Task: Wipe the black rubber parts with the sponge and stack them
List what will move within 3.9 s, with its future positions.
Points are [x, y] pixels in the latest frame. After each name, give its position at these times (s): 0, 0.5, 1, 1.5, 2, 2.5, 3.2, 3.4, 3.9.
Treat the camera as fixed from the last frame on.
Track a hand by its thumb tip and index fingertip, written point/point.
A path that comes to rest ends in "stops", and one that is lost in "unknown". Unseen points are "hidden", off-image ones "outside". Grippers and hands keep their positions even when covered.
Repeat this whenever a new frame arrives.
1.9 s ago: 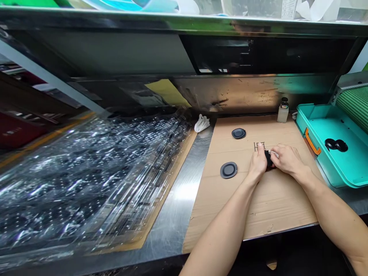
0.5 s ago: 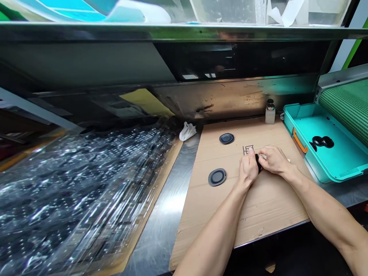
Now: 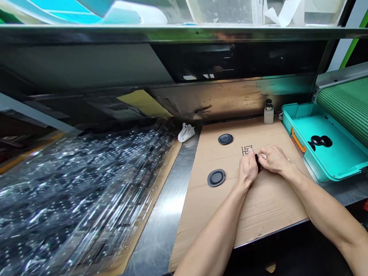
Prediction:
black round rubber part: [258, 163] [237, 154] [245, 153] [245, 150] [248, 156] [244, 156] [249, 156] [246, 155] [244, 155]
cream half-round sponge: hidden [276, 162] [262, 144] [245, 154] [262, 145] [256, 147] [258, 144] [262, 146] [261, 150]
left hand: [253, 148]/[261, 163] [231, 151]/[240, 145] [241, 147]/[246, 144] [242, 148]/[251, 145] [242, 150]/[251, 148] [240, 151]/[248, 144] [244, 149]/[250, 147] [239, 148]/[249, 146] [239, 146]/[246, 142]
right hand: [260, 156]/[259, 159] [273, 147]/[273, 142] [258, 149]/[260, 143] [246, 160]/[243, 155] [261, 150]/[259, 150] [256, 148]/[256, 148] [256, 151]/[257, 150] [261, 150]/[262, 149] [260, 155]/[261, 152]

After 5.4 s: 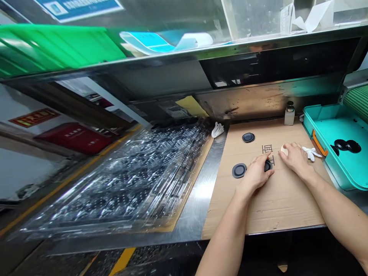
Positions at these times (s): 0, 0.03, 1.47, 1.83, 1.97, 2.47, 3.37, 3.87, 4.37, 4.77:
black round rubber part: [267, 165] [266, 165] [247, 143] [246, 139] stops
black round rubber part: [341, 144] [341, 144] [341, 144] [341, 144] [334, 142] [304, 135] [265, 148] [266, 146] [264, 152] [269, 153]
cream half-round sponge: [284, 150] [284, 151] [284, 149] hidden hidden hidden [276, 143] [271, 149] [269, 147] [275, 143]
left hand: [274, 172]/[273, 152] [273, 173]/[272, 153] [263, 134]/[257, 126] [349, 144]/[344, 140] [366, 152]/[362, 148] [318, 142]/[308, 132] [268, 151]/[265, 147] [262, 141]/[264, 143] [264, 145]/[272, 145] [265, 146]/[272, 145]
right hand: [281, 152]/[284, 150] [281, 152]/[284, 150] [279, 153]/[280, 151] [275, 157]/[276, 154] unknown

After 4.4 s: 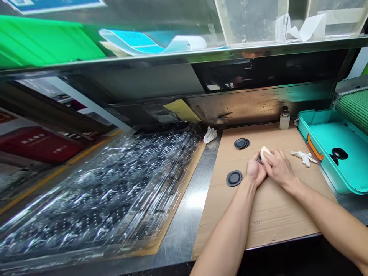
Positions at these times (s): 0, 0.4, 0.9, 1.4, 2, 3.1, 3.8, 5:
black round rubber part: [260, 157] [265, 158] [264, 157] [266, 158] [264, 157] [257, 158] [265, 162] [273, 168]
cream half-round sponge: [265, 153] [272, 148] [270, 157] [270, 169] [267, 162] [277, 166] stops
left hand: [260, 151]/[268, 150] [261, 151]/[268, 150] [261, 150]/[268, 148] [261, 151]/[269, 148] [260, 151]/[267, 149] [251, 148]/[265, 150] [261, 155]/[273, 157] [267, 154]/[279, 162]
right hand: [264, 161]/[262, 155] [270, 157]/[270, 148] [270, 159]/[267, 153] [270, 160]/[269, 160] [269, 158]/[268, 154] [285, 152]/[282, 154] [274, 156]/[273, 161] [273, 159]/[270, 160]

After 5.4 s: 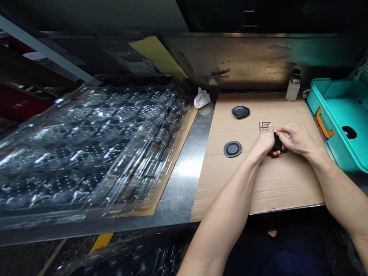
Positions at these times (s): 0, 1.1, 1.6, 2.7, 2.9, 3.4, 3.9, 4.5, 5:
black round rubber part: [277, 143] [276, 144] [275, 144] [267, 135] [262, 133] [262, 132] [268, 127] [265, 131] [245, 122]
cream half-round sponge: [284, 139] [284, 139] [284, 139] [284, 139] [284, 139] [280, 137] [267, 129] [275, 123] [274, 131]
left hand: [272, 124]/[284, 139] [275, 121]/[284, 142] [274, 123]/[283, 143] [264, 127]/[277, 132] [260, 128]/[273, 128] [257, 125]/[270, 125] [260, 120]/[272, 118] [266, 123]/[276, 120] [242, 112]/[248, 109]
right hand: [279, 134]/[276, 134] [278, 134]/[276, 137] [278, 134]/[274, 136] [289, 130]/[286, 132] [294, 131]/[292, 134] [283, 137]/[282, 130] [267, 135]/[264, 129] [268, 135]/[266, 129] [272, 136]/[273, 134]

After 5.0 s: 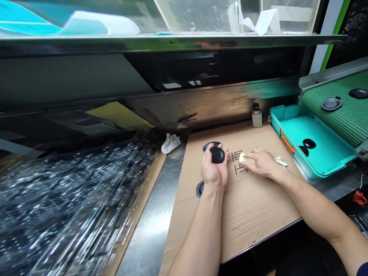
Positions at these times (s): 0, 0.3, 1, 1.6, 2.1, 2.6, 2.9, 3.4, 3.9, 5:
black round rubber part: [217, 155] [228, 156] [236, 157] [232, 153] [238, 153] [233, 152] [198, 184] [201, 187] stops
black round rubber part: [331, 103] [331, 103] [307, 110] [285, 116] [261, 143] [263, 144] [262, 145] [258, 144] [229, 161] [231, 163]
cream half-round sponge: [243, 158] [252, 163] [252, 163] [252, 163] [252, 163] [252, 163] [252, 163] [252, 163] [245, 159] [236, 158]
left hand: [209, 148]/[214, 144] [218, 146]/[229, 144] [226, 149]/[238, 149] [223, 149]/[233, 145] [249, 156]/[229, 139] [230, 148]/[233, 150] [208, 178]/[198, 174] [208, 174]/[201, 170] [221, 154]/[229, 150] [231, 152]/[242, 150]
right hand: [243, 162]/[244, 160] [271, 130]/[272, 129] unknown

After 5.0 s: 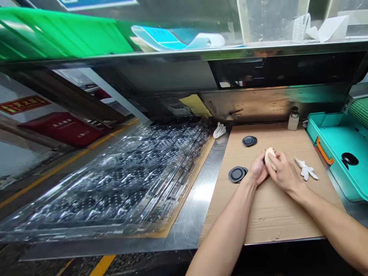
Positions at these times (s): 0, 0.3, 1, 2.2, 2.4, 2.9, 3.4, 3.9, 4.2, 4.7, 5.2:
black round rubber part: [266, 159] [270, 157] [272, 158] [270, 156] [272, 155] [259, 155] [261, 155] [273, 161] [275, 156] [276, 158] [274, 174]
cream half-round sponge: [270, 156] [279, 154] [279, 149] [273, 157] [285, 149] [288, 161] stops
left hand: [267, 149]/[277, 149] [267, 149]/[277, 149] [266, 150]/[275, 150] [267, 149]/[277, 150] [265, 147]/[273, 146] [253, 149]/[266, 148] [255, 148]/[270, 148] [269, 145]/[281, 153] [280, 155]/[268, 141] [278, 153]/[270, 146] [281, 182]/[279, 171]
right hand: [272, 160]/[270, 151] [277, 159]/[278, 146] [277, 157]/[278, 152] [275, 157]/[278, 151] [284, 151]/[287, 147] [294, 159]/[302, 162] [307, 154]/[306, 155] [280, 154]/[278, 155] [296, 149]/[296, 150] stops

